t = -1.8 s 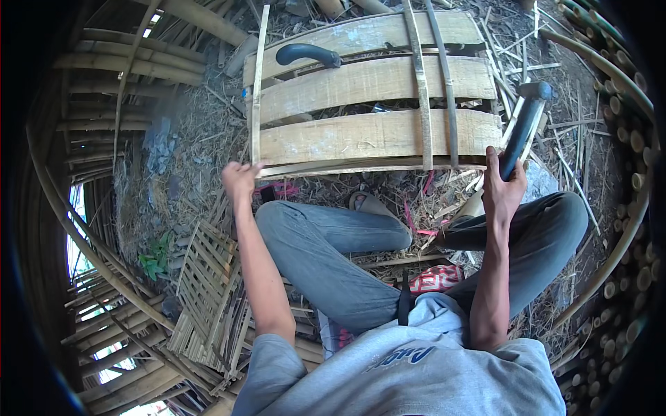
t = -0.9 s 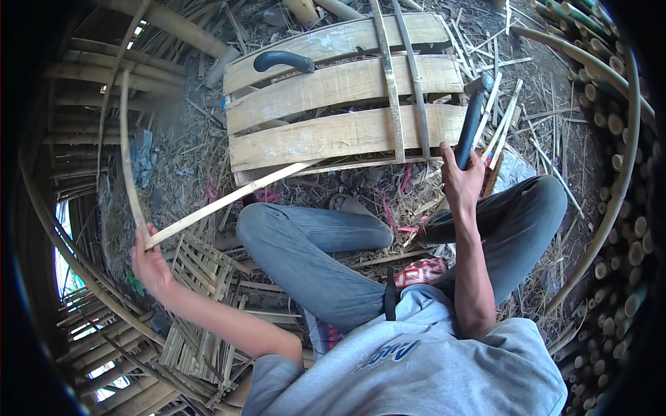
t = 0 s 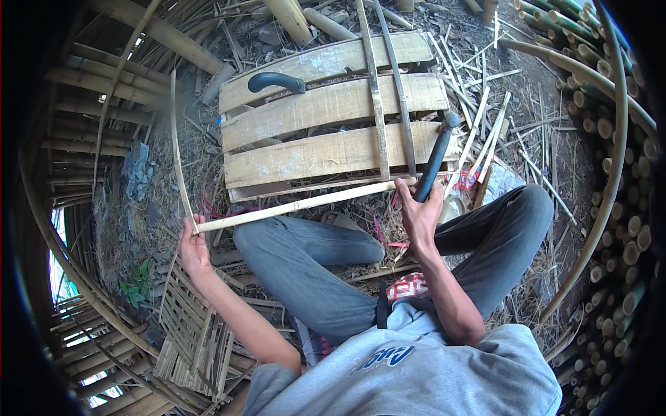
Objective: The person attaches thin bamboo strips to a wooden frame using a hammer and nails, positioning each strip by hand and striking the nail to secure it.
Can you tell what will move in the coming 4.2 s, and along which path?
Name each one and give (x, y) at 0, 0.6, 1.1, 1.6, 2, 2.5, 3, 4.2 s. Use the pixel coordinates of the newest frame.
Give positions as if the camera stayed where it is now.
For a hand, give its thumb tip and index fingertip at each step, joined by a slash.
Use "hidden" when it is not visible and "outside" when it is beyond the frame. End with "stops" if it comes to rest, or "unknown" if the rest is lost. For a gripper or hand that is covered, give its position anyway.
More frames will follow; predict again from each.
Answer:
hammer with dark handle: (438, 154) (461, 165) (470, 131) (395, 104) (410, 98) (460, 102) (447, 108) (429, 105)
L-shaped pair of joined bamboo strips: (281, 209) (324, 182) (306, 184) (254, 206) (235, 190) (304, 169) (302, 172) (311, 176)
pale bamboo strip: (375, 90) (375, 90) (375, 90) (363, 86) (369, 81) (398, 77) (384, 71) (372, 86)
dark grey bamboo strip: (400, 88) (400, 88) (400, 88) (381, 75) (366, 50) (408, 60) (370, 63) (370, 63)
left hand: (184, 221)/(188, 219) (335, 164)/(315, 157) (366, 181)/(361, 173) (317, 164)/(294, 179) (312, 134)/(285, 152) (398, 160)/(375, 161) (399, 165)/(379, 165) (237, 159)/(230, 168)
right hand: (398, 181)/(415, 188) (420, 171)/(431, 172) (428, 155)/(444, 171) (383, 149)/(403, 151) (403, 143)/(412, 143) (433, 134)/(440, 138) (426, 148)/(434, 151) (415, 143)/(426, 152)

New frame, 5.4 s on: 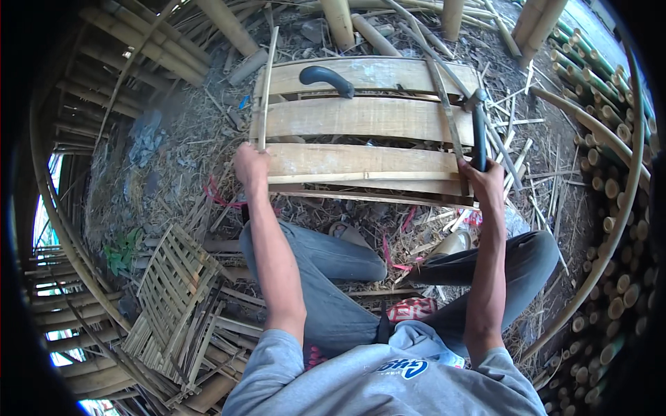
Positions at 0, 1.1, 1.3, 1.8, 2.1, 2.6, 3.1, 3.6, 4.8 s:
hammer with dark handle: (479, 129) (511, 145) (508, 145) (511, 147) (508, 146) (508, 144) (499, 138) (497, 138) (491, 142)
L-shaped pair of joined bamboo strips: (338, 176) (349, 181) (349, 185) (347, 186) (344, 170) (359, 172) (354, 171) (350, 171) (355, 191)
pale bamboo strip: (445, 104) (473, 118) (469, 123) (475, 122) (472, 120) (477, 123) (471, 124) stops
left hand: (267, 149)/(254, 150) (449, 189)/(449, 187) (441, 194)/(441, 192) (440, 206)/(437, 204) (433, 196)/(432, 192) (437, 189)/(439, 184) (459, 193)/(452, 175) (422, 186)/(409, 176) (448, 192)/(431, 191)
right hand: (460, 160)/(470, 168) (485, 163)/(491, 174) (479, 163)/(485, 175) (484, 164)/(492, 177) (482, 162)/(490, 174) (478, 159)/(485, 172) (471, 160)/(478, 171) (470, 163)/(477, 174) (466, 167)/(476, 182)

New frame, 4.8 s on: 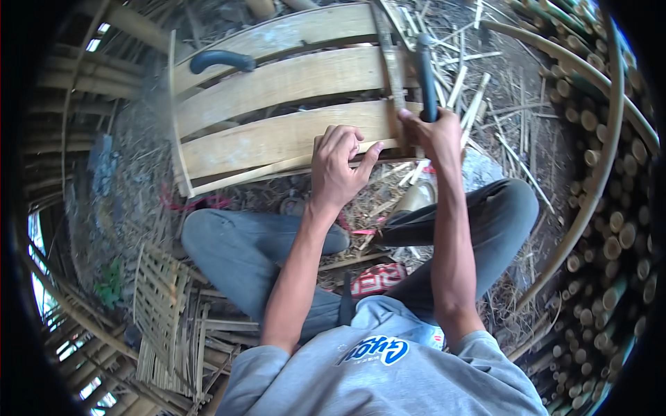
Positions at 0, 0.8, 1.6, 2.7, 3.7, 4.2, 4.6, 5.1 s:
hammer with dark handle: (427, 79) (505, 136) (478, 128) (470, 127) (456, 129) (452, 129) (446, 128) (380, 118)
L-shaped pair of joined bamboo strips: (279, 166) (297, 165) (277, 171) (259, 172) (250, 157) (255, 149) (257, 142) (251, 143)
pale bamboo strip: (391, 64) (359, 70) (359, 70) (359, 70) (359, 70) (359, 70) (359, 70) (354, 65)
dark grey bamboo strip: (404, 44) (427, 88) (418, 65) (415, 65) (421, 69) (419, 72) (416, 69) (420, 114)
left hand: (378, 146)/(357, 149) (407, 146)/(415, 145) (213, 147)/(196, 153) (169, 175)/(163, 172) (314, 142)/(315, 132) (320, 146)/(324, 132) (322, 142)/(331, 130) (325, 138)/(336, 131)
right hand: (401, 112)/(417, 127) (454, 144)/(450, 151) (443, 147)/(440, 154) (438, 144)/(436, 151) (425, 145)/(422, 158) (423, 145)/(421, 157) (416, 147)/(416, 161) (352, 154)/(353, 152)

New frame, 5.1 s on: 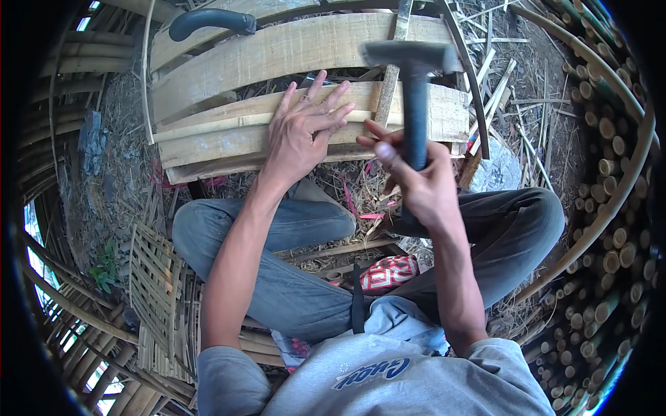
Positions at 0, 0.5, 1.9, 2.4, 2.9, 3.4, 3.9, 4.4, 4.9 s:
hammer with dark handle: (414, 104) (451, 112) (463, 112) (461, 109) (476, 109) (453, 105) (437, 112) (437, 110) (470, 147)
L-shaped pair of joined bamboo strips: (250, 121) (259, 122) (260, 128) (266, 127) (268, 129) (265, 124) stops
pale bamboo strip: (400, 36) (391, 46) (404, 77) (406, 74) (404, 77) (401, 80) (400, 107) (401, 105) (395, 76)
left hand: (340, 120)/(355, 112) (344, 123)/(357, 112) (346, 132)/(360, 121) (389, 124)/(419, 101) (374, 124)/(420, 118) (374, 121)/(422, 117) (407, 129)/(409, 117) (406, 130)/(408, 124) (403, 127)/(403, 129)
right hand: (378, 147)/(377, 141) (412, 142)/(402, 140) (436, 117)/(418, 124) (430, 119)/(416, 123) (433, 126)/(427, 135) (419, 124)/(429, 127) (423, 136)/(432, 132) (416, 134)/(430, 135) (483, 161)/(452, 196)

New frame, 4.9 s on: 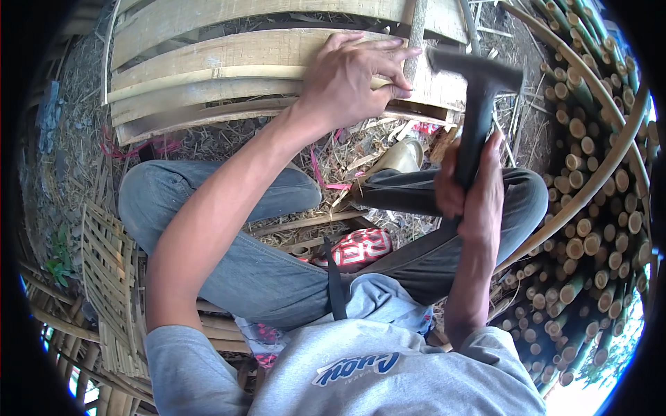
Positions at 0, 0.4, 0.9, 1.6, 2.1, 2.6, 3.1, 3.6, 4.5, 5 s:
hammer with dark handle: (477, 114) (505, 141) (457, 131) (450, 124) (458, 130) (470, 133) (441, 127) (488, 135) (542, 339) (541, 342)
L-shaped pair of joined bamboo strips: (234, 72) (235, 70) (235, 70) (235, 68) (234, 67) (234, 68) (237, 68) (238, 66) (248, 66) (237, 71)
pale bamboo strip: (417, 26) (421, 19) (419, 22) (420, 17) (422, 16) (421, 14) (423, 16) (425, 18) outside outside
right hand: (490, 130)/(452, 163) (505, 160)/(472, 164) (455, 149)/(435, 175) (446, 148)/(432, 168) (445, 148)/(433, 167) (456, 152)/(438, 170) (444, 151)/(433, 169) (462, 152)/(441, 166) unknown

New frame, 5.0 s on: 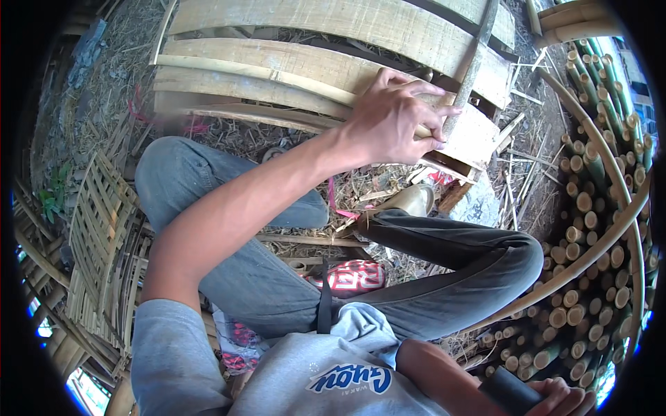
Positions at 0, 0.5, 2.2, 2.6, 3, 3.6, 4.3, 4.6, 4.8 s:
hammer with dark handle: (512, 392) (497, 231) (517, 216) (472, 180) (495, 198) (490, 174) (473, 148) (474, 146) (494, 154)
L-shaped pair of joined bamboo strips: (286, 78) (281, 80) (292, 76) (292, 77) (293, 76) (293, 81) (327, 87) (336, 85) (304, 99)
pale bamboo strip: (479, 50) (474, 48) (484, 48) (482, 53) (483, 61) (478, 76) stops
left hand: (432, 138)/(428, 140) (433, 141)/(427, 141) (434, 140)/(432, 143) (439, 143)/(431, 138) (440, 143)/(434, 140) (436, 149)/(432, 139) (407, 132)/(408, 117) (407, 124)/(406, 112) (414, 133)/(409, 122)

